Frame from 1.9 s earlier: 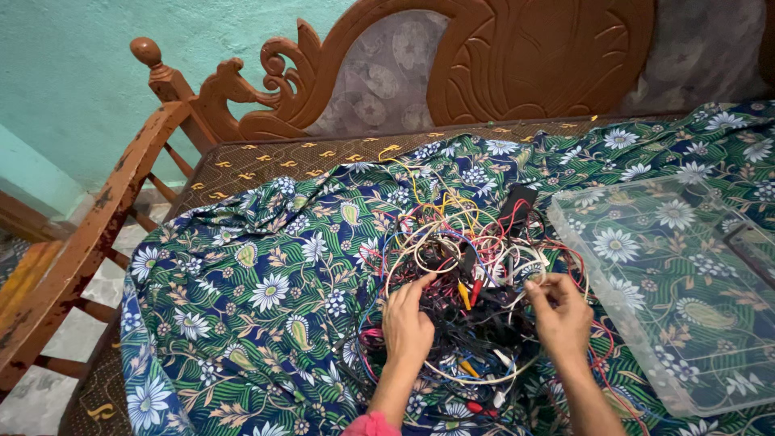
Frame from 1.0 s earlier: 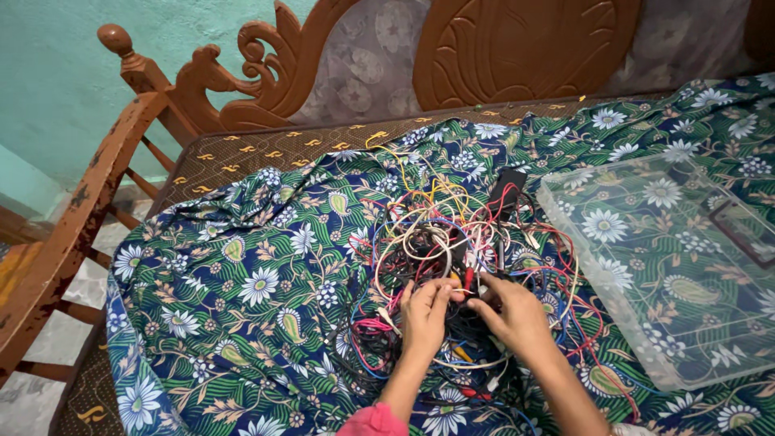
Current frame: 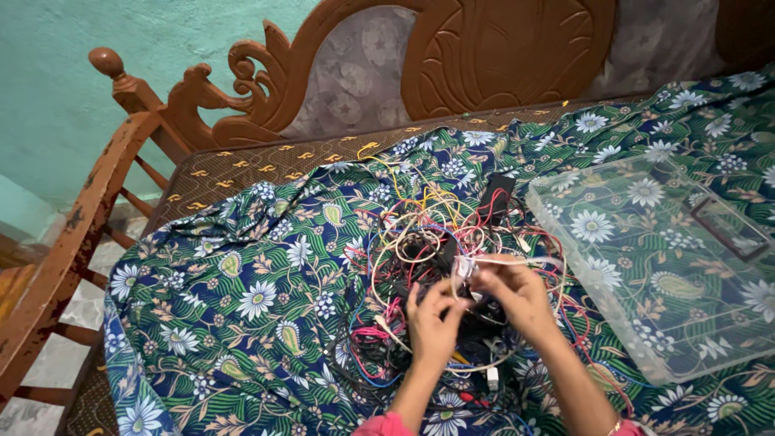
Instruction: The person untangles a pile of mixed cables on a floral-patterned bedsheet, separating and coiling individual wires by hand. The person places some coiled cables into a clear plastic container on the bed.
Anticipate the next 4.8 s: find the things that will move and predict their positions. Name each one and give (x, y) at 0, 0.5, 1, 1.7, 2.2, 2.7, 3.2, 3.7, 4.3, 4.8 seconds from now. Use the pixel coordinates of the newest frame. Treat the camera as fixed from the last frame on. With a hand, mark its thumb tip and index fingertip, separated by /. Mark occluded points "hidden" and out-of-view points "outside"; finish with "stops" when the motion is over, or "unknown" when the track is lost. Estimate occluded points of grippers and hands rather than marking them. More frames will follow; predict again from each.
black AV cable with red, yellow and white plugs: (472, 321) (476, 317) (485, 315) (431, 294) (465, 281) (399, 289) (412, 293) (433, 305) (432, 320) (432, 330)
white cable with round end: (484, 264) (475, 254) (484, 270) (463, 296) (517, 291) (458, 271) (429, 273) (473, 298) (487, 292) (475, 279)
left hand: (466, 302)/(457, 283) (479, 328)/(462, 300) (482, 336)/(474, 321) (377, 281)/(392, 275) (482, 324)/(453, 272) (375, 283)/(377, 268) (379, 275)/(386, 268) (420, 286)/(431, 281) (430, 292)/(445, 296) (430, 295)/(441, 294)
right hand: (484, 274)/(478, 259) (494, 293)/(492, 286) (500, 273)/(500, 264) (471, 305)/(461, 289) (513, 272)/(506, 249) (513, 276)/(509, 265) (463, 339)/(465, 327) (495, 287)/(487, 276) (503, 284)/(503, 280) (482, 317)/(457, 302)

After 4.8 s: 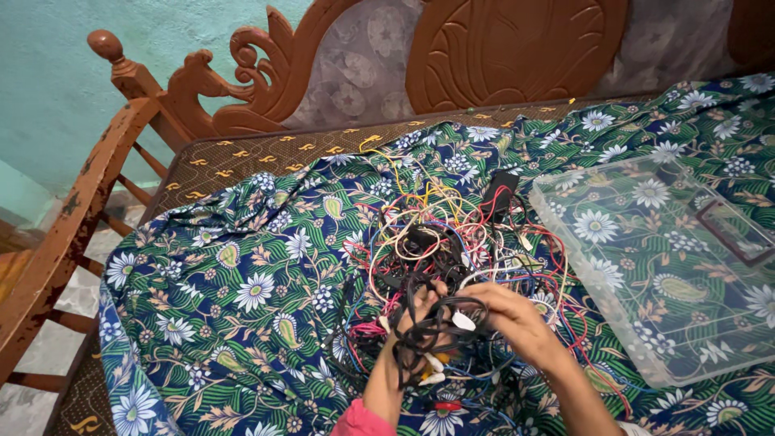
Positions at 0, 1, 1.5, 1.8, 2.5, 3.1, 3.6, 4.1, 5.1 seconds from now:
black AV cable with red, yellow and white plugs: (434, 327) (427, 267) (437, 268) (448, 275) (450, 287) (456, 277) (452, 278) (444, 286) (429, 278)
left hand: (433, 291)/(443, 291) (427, 289)/(402, 263) (410, 278)/(405, 267) (450, 295)/(444, 273) (449, 301)/(440, 275) (454, 299)/(445, 273) (444, 297)/(447, 279) (407, 285)/(424, 276) (404, 281)/(409, 270)
right hand: (485, 315)/(460, 299) (449, 322)/(463, 291) (472, 307)/(488, 264) (479, 320)/(483, 266) (462, 316)/(469, 298) (495, 295)/(488, 277) (463, 308)/(460, 291) (475, 300)/(463, 271) (457, 304)/(474, 306)

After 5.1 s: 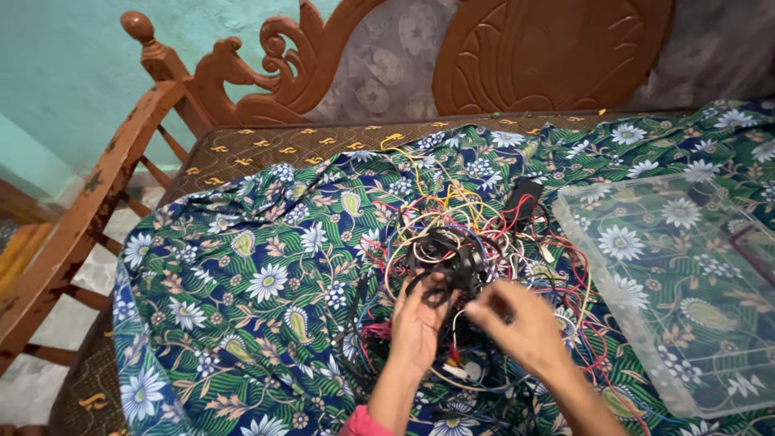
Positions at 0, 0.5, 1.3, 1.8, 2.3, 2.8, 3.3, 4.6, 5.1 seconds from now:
black AV cable with red, yellow and white plugs: (443, 281) (405, 273) (436, 270) (455, 268) (463, 274) (447, 272) (463, 274) (447, 273) (453, 282)
left hand: (417, 283)/(423, 272) (377, 277)/(391, 258) (431, 290)/(413, 260) (452, 299)/(438, 269) (463, 315)/(462, 280) (412, 284)/(410, 265) (422, 289)/(409, 258) (391, 271)/(383, 254) (402, 279)/(395, 263)
right hand: (471, 310)/(488, 312) (436, 347)/(434, 316) (507, 320)/(472, 286) (484, 312)/(467, 279) (465, 294)/(463, 280) (506, 281)/(500, 259) (504, 274)/(509, 255) (565, 247)/(547, 262) (538, 259)/(563, 231)

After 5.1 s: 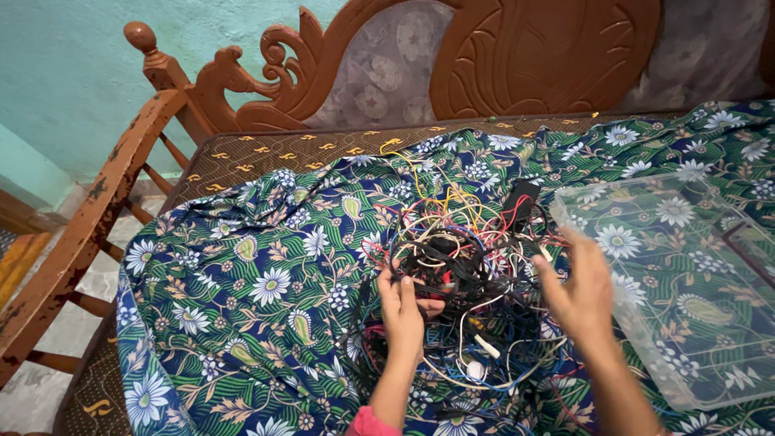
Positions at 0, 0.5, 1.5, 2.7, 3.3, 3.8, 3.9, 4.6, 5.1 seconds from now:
black AV cable with red, yellow and white plugs: (455, 283) (449, 288) (478, 279) (486, 273) (486, 297) (484, 305) (487, 308) (486, 309) (473, 287)
left hand: (405, 280)/(398, 264) (404, 273)/(390, 255) (444, 285)/(446, 273) (410, 285)/(420, 265) (467, 344)/(498, 341) (463, 342)/(475, 348) (457, 349)/(469, 356) (435, 329)/(459, 303) (450, 305)/(423, 254)
right hand: (540, 260)/(564, 233) (494, 304)/(496, 290) (527, 269)/(531, 254) (586, 277)/(575, 291) (557, 259)/(546, 257) (528, 292)/(510, 286) (529, 288)/(506, 270) (510, 273)/(510, 253) (525, 279)/(524, 241)

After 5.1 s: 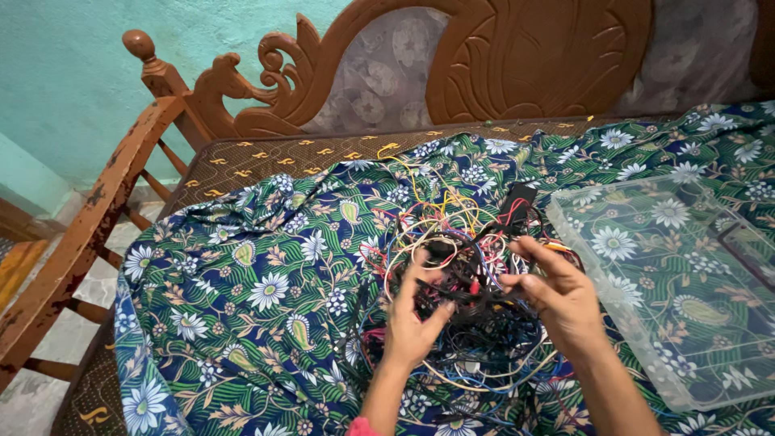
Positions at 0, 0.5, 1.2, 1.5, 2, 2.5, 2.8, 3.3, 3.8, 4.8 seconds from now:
black AV cable with red, yellow and white plugs: (472, 288) (471, 294) (459, 299) (465, 302) (473, 278) (475, 276) (475, 285) (452, 277) (477, 269) (508, 297)
left hand: (449, 306)/(423, 255) (437, 295)/(446, 285) (410, 294)/(411, 281) (438, 302)/(438, 281) (319, 282)/(309, 273) (438, 290)/(427, 274) (467, 296)/(465, 278) (391, 279)/(400, 264) (318, 289)/(323, 278) (467, 313)/(473, 294)
right hand: (524, 280)/(522, 243) (507, 291)/(494, 262) (498, 296)/(496, 285) (442, 343)/(446, 313) (598, 262)/(603, 238) (555, 268)/(583, 231) (500, 292)/(477, 260) (484, 288)/(480, 275) (614, 251)/(614, 242) (589, 285)/(563, 278)

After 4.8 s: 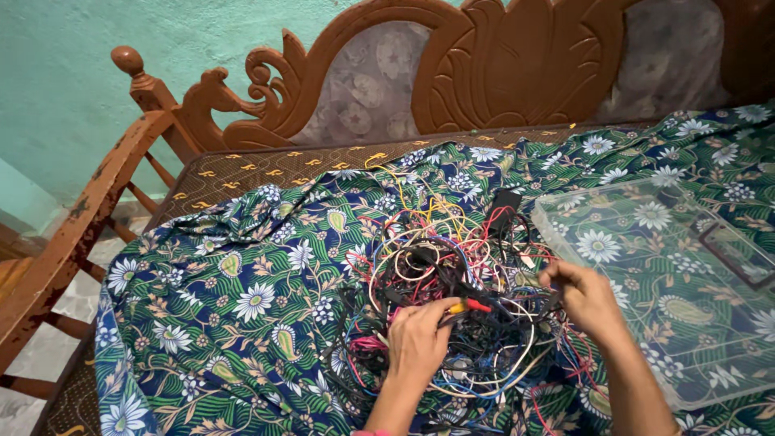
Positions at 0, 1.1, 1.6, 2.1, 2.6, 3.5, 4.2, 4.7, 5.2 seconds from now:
black AV cable with red, yellow and white plugs: (490, 303) (455, 276) (450, 286) (484, 313) (481, 315) (458, 309) (446, 291) (448, 297) (459, 312)
left hand: (449, 320)/(455, 300) (355, 278)/(367, 262) (416, 295)/(437, 278) (465, 342)/(483, 330) (454, 332)/(464, 316) (392, 290)/(410, 279) (247, 319)/(257, 305) (412, 300)/(399, 273) (451, 322)/(452, 297)
right hand: (570, 288)/(544, 282) (581, 254)/(572, 248) (456, 300)/(468, 263) (508, 270)/(522, 242) (504, 279)/(498, 263) (481, 282)/(489, 273) (597, 241)/(594, 245) (496, 295)/(491, 288) (496, 325)/(491, 313)

